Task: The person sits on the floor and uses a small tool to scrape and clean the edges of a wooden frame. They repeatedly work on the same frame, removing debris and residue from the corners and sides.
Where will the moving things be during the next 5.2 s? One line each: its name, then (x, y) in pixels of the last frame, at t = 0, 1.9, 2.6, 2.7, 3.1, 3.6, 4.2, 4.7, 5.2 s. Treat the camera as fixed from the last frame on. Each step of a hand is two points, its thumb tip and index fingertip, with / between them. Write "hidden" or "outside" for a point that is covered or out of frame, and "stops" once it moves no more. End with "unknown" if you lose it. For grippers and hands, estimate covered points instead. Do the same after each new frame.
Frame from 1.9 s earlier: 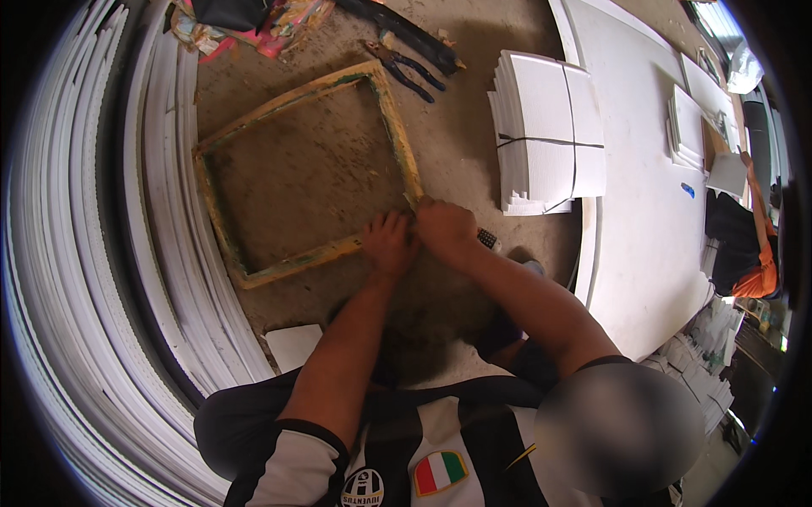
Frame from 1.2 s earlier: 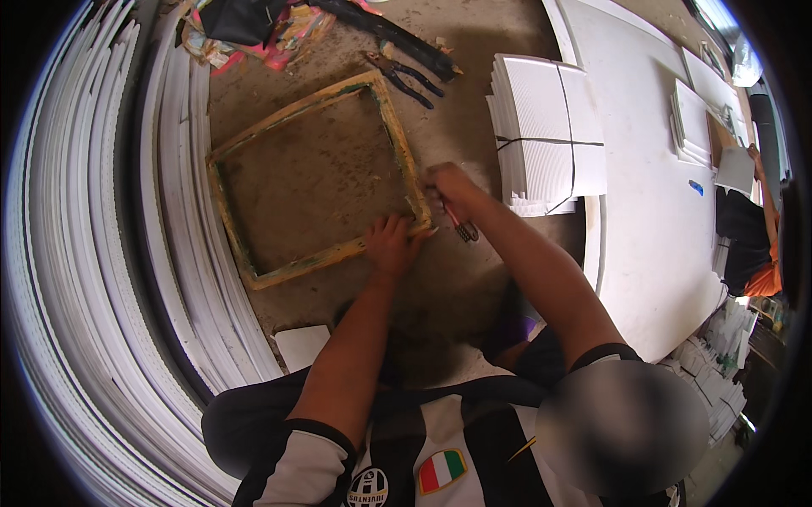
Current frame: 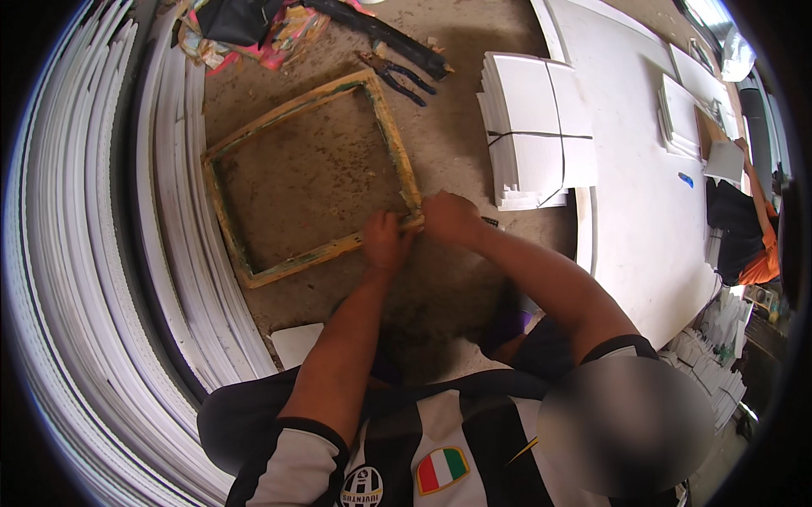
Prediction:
red and black utility knife: (482, 221) (466, 256) (441, 263) (439, 267) (446, 265) (456, 262) (467, 258) stops
right hand: (427, 218)/(430, 213) (421, 233)/(427, 230) (423, 220)/(421, 234) (424, 222)/(422, 235) (427, 226)/(432, 230) (429, 236)/(432, 233) (422, 233)/(428, 232) (427, 234)/(431, 232) (423, 229)/(425, 228)

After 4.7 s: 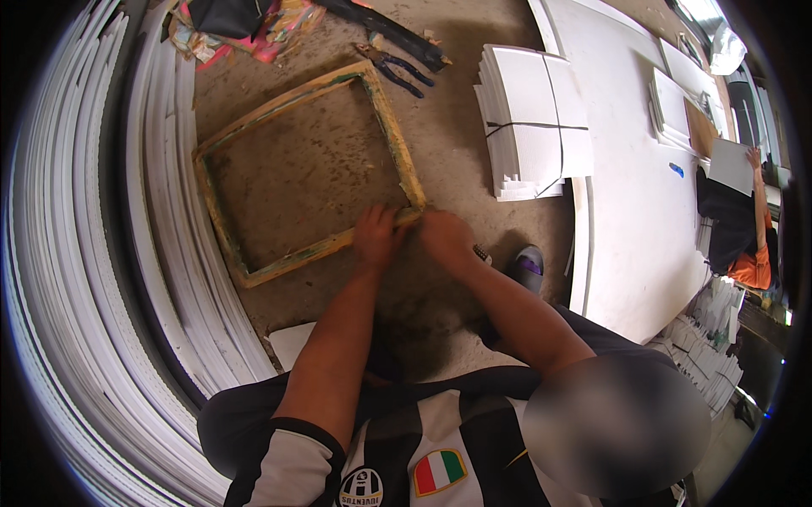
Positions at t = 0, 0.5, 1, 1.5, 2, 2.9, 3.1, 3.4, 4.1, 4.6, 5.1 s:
rectangular wooden frame: (308, 175) (311, 175) (308, 174) (308, 174) (305, 179) (304, 185) (304, 193) stops
red and black utility knife: (475, 250) (475, 249) (476, 248) (477, 246) (453, 204) (422, 200) stops
dark-handled pliers: (395, 67) (395, 67) (395, 67) (395, 67) (395, 67) (380, 67) (388, 75) (427, 97) (445, 104) (435, 98) (401, 95)
left hand: (406, 227)/(397, 207) (404, 228)/(398, 208) (407, 223)/(395, 206) (405, 225)/(394, 206) (398, 240)/(382, 223) (379, 215)/(371, 228) (374, 221)/(365, 234) (374, 220)/(364, 238) (424, 100)/(450, 115) (408, 96)/(437, 107) (385, 102)/(405, 117)
right hand: (428, 226)/(431, 224) (423, 222)/(425, 221) (429, 204)/(433, 215) (424, 222)/(427, 220) (438, 177)/(445, 176) (392, 92)/(397, 72) (398, 94)/(403, 81) (424, 109)/(431, 104) (456, 114)/(465, 105) (439, 103)/(442, 97) (426, 99)/(411, 84)

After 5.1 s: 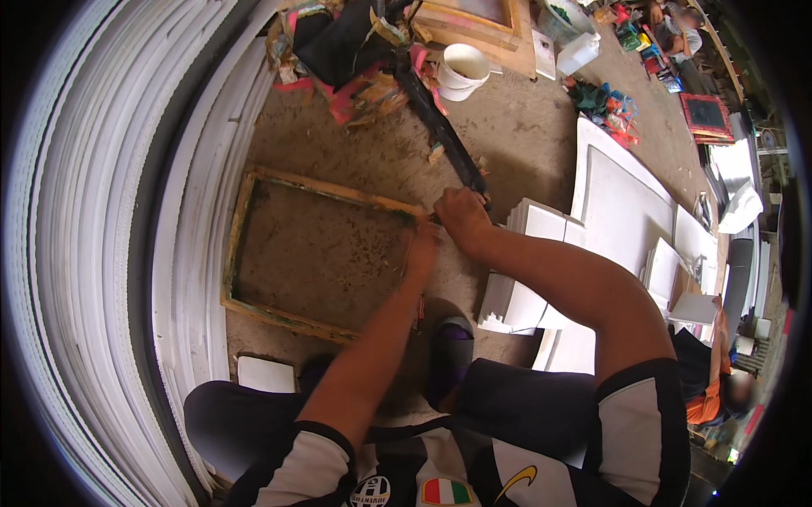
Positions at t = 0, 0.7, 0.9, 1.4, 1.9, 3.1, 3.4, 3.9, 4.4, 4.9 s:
dark-handled pliers: (440, 219) (448, 222) (475, 208) (460, 218) (460, 245) (445, 215) (440, 223) (481, 212) (458, 237) (444, 229)
left hand: (423, 212)/(433, 229) (407, 188)/(395, 178) (401, 189)/(391, 179) (403, 188)/(392, 180) (443, 231)/(460, 244) (397, 183)/(382, 177) (395, 185)/(384, 178) (396, 186)/(386, 175) (454, 238)/(457, 255) (438, 233)/(455, 239)
right hand: (457, 225)/(451, 206) (464, 233)/(459, 226) (497, 221)/(490, 210) (460, 224)/(467, 211) (456, 246)/(465, 227) (451, 234)/(447, 226) (459, 240)/(457, 233) (481, 230)/(491, 212) (459, 239)/(465, 233) (448, 242)/(455, 232)

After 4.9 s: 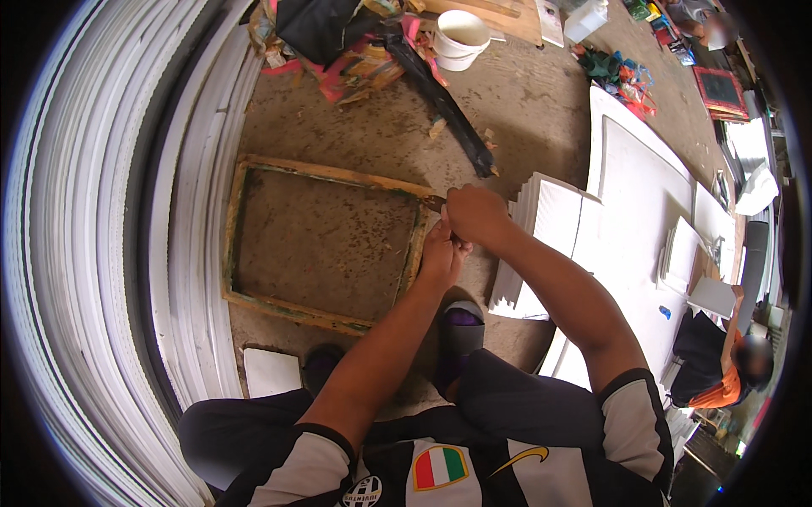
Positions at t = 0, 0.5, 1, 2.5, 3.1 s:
dark-handled pliers: (447, 208) (443, 202) (452, 213) (462, 227) (459, 208)
left hand: (441, 211)/(460, 218) (418, 197)/(420, 209) (403, 172)/(391, 167) (406, 192)/(408, 208) (427, 213)/(416, 203)
right hand: (453, 221)/(461, 209) (453, 230)/(456, 213) (472, 231)/(465, 212) (464, 240)/(477, 210) (473, 232)/(474, 208)

